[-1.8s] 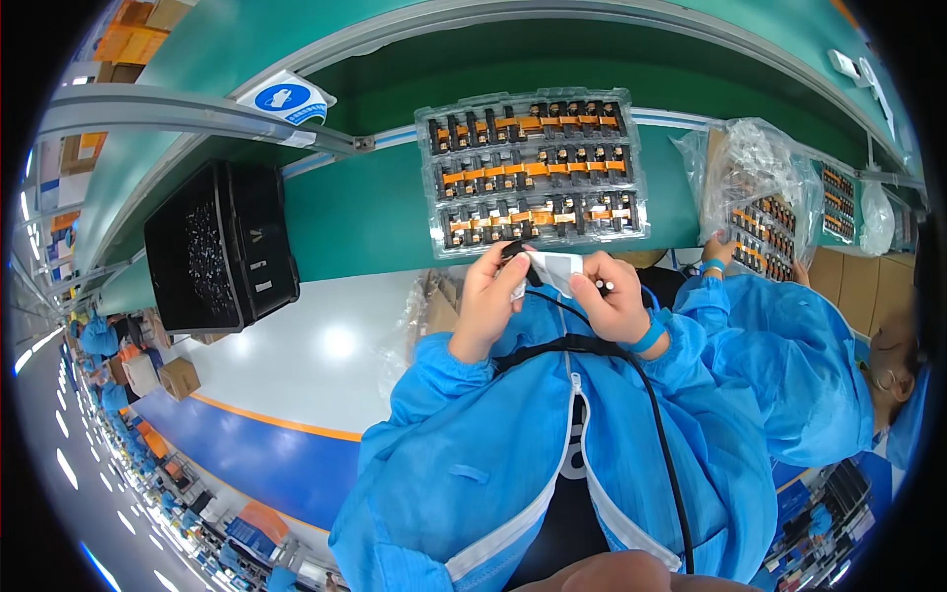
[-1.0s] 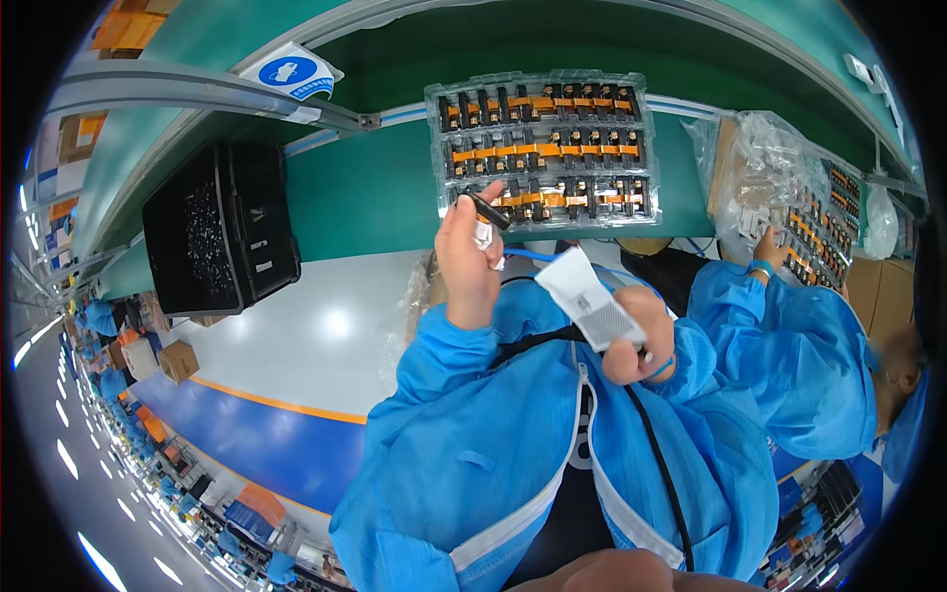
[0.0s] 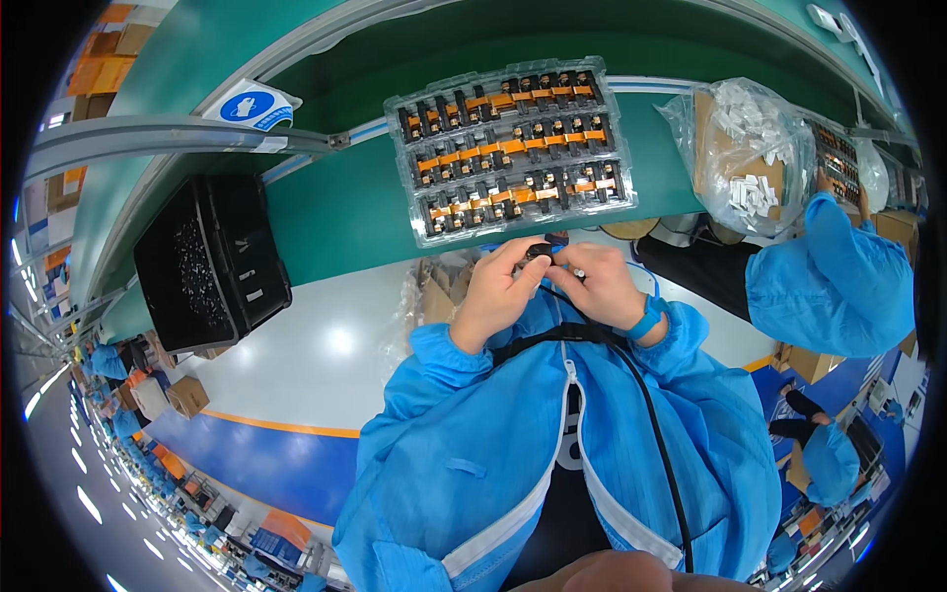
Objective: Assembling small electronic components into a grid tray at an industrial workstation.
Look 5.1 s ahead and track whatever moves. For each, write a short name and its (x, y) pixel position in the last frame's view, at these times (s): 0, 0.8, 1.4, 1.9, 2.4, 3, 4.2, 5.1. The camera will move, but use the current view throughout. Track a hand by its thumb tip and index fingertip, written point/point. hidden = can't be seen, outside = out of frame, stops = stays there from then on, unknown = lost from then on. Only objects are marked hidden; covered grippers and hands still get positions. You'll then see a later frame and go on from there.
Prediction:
white wiping cloth: hidden hidden hidden (534, 256) (538, 258) hidden (558, 271) (533, 267)
black component with orange flex cable: (540, 253) (563, 267) (573, 254) (596, 187) (592, 180) hidden hidden hidden
black component with orange flex cable: hidden hidden hidden hidden hidden hidden (579, 225) (528, 223)
black marker pen: (580, 275) (591, 281) (611, 251) hidden hidden hidden hidden hidden
left hand: (545, 261)/(546, 247) (558, 264)/(552, 277) (569, 239)/(561, 255) (553, 238)/(533, 251) (544, 245)/(531, 249) (574, 226)/(567, 205) (578, 244)/(571, 238) (538, 241)/(530, 219)
right hand: (550, 275)/(555, 266) (561, 293)/(571, 299) (586, 242)/(575, 252) (584, 187)/(592, 189) (597, 186)/(602, 175) (604, 194)/(609, 182) (590, 241)/(592, 221) (543, 229)/(557, 224)

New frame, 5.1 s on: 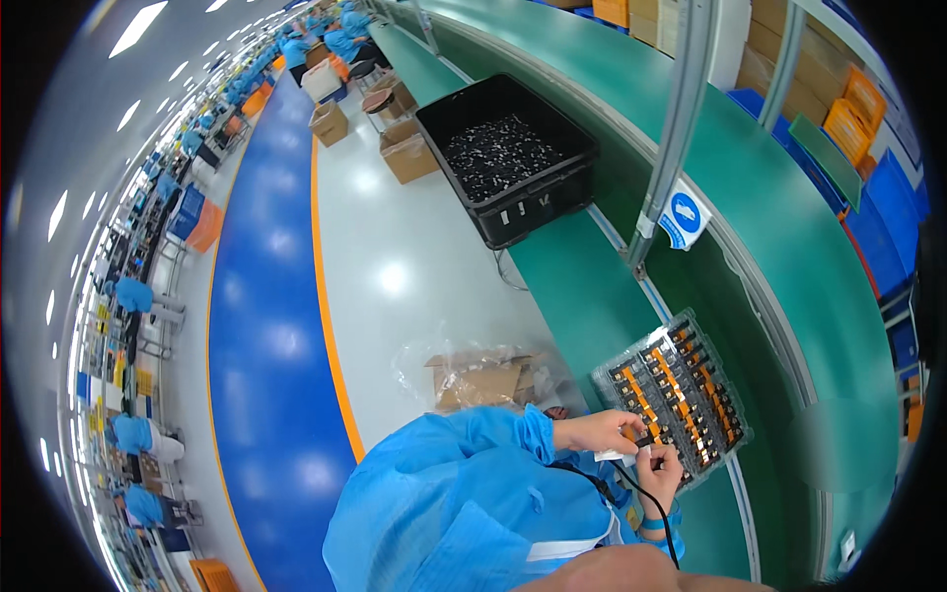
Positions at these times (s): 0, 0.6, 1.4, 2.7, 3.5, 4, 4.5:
white wiping cloth: (611, 454) (620, 449) (643, 457) (611, 460) (594, 461) (591, 463) (587, 468)
black component with orange flex cable: (644, 440) (648, 428) (672, 446) (669, 473) (663, 483) (670, 477) (670, 480)
left hand: (635, 451)/(643, 440) (639, 435)/(643, 427) (659, 444)/(664, 438) (634, 460)/(634, 457) (609, 469)/(612, 462) stops
right hand: (644, 451)/(650, 458) (641, 441)/(646, 455) (661, 464)/(653, 476) (672, 476)/(660, 481) (671, 479)/(660, 491) (679, 475)/(673, 483) (678, 476)/(672, 483)

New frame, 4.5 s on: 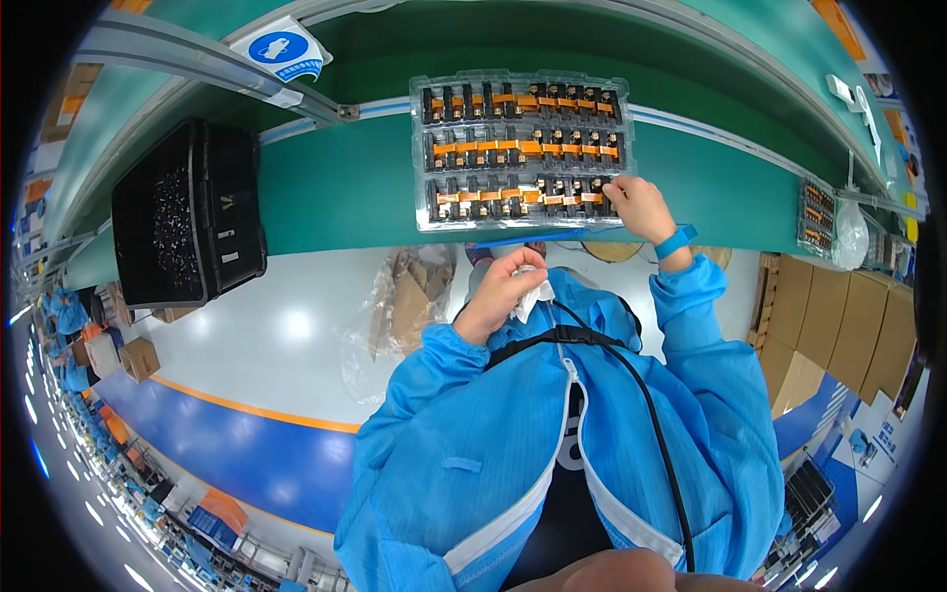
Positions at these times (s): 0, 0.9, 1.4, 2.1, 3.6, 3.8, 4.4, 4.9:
white wiping cloth: (531, 296) (527, 276) (535, 279) (507, 290) (588, 370) (564, 376) (565, 383) (578, 376)
black component with orange flex cable: (605, 197) (590, 201) (601, 201) (612, 195) (562, 326) (544, 330) (545, 335) (565, 330)
black marker pen: hidden hidden hidden hidden (593, 309) (574, 311) (577, 321) (610, 319)
left hand: (542, 273)/(543, 267) (536, 250)/(537, 247) (541, 257)/(546, 246) (505, 266)/(512, 257) (582, 339)/(558, 319) (551, 344)/(539, 325) (556, 351)/(537, 335) (569, 349)/(570, 341)
right hand: (607, 188)/(611, 195) (602, 203)/(588, 187) (611, 203)/(605, 189) (625, 206)/(620, 195) (577, 329)/(566, 321) (558, 331)/(547, 325) (557, 337)/(551, 332) (587, 334)/(580, 322)

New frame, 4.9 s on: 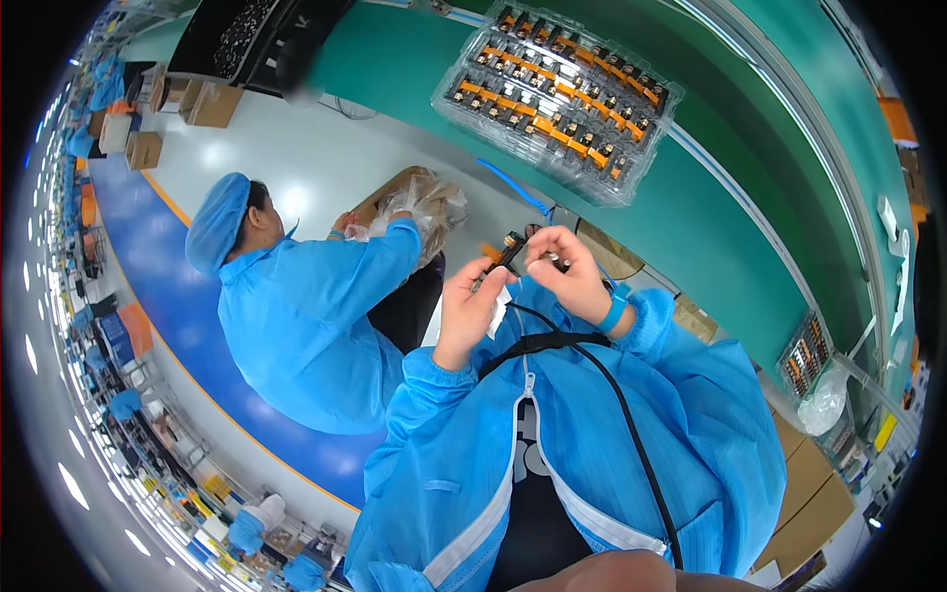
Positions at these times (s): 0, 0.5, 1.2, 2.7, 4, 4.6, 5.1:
white wiping cloth: (499, 308) (518, 289) (423, 301) (471, 302) (400, 243) hidden hidden
black component with orange flex cable: (511, 250) (635, 168) (646, 155) hidden hidden hidden hidden
black marker pen: (559, 263) hidden hidden (526, 294) (558, 282) hidden hidden
left hand: (504, 273)/(509, 269) (541, 277)/(538, 255) (437, 293)/(436, 282) (471, 271)/(480, 265) (390, 238)/(393, 235) (401, 218)/(393, 221) (413, 206)/(411, 198)
right hand: (529, 263)/(529, 252) (633, 170)/(636, 182) (631, 161)/(642, 148) (503, 263)/(492, 257) (541, 262)/(537, 264) (534, 259)/(533, 262) (492, 241)/(491, 246)

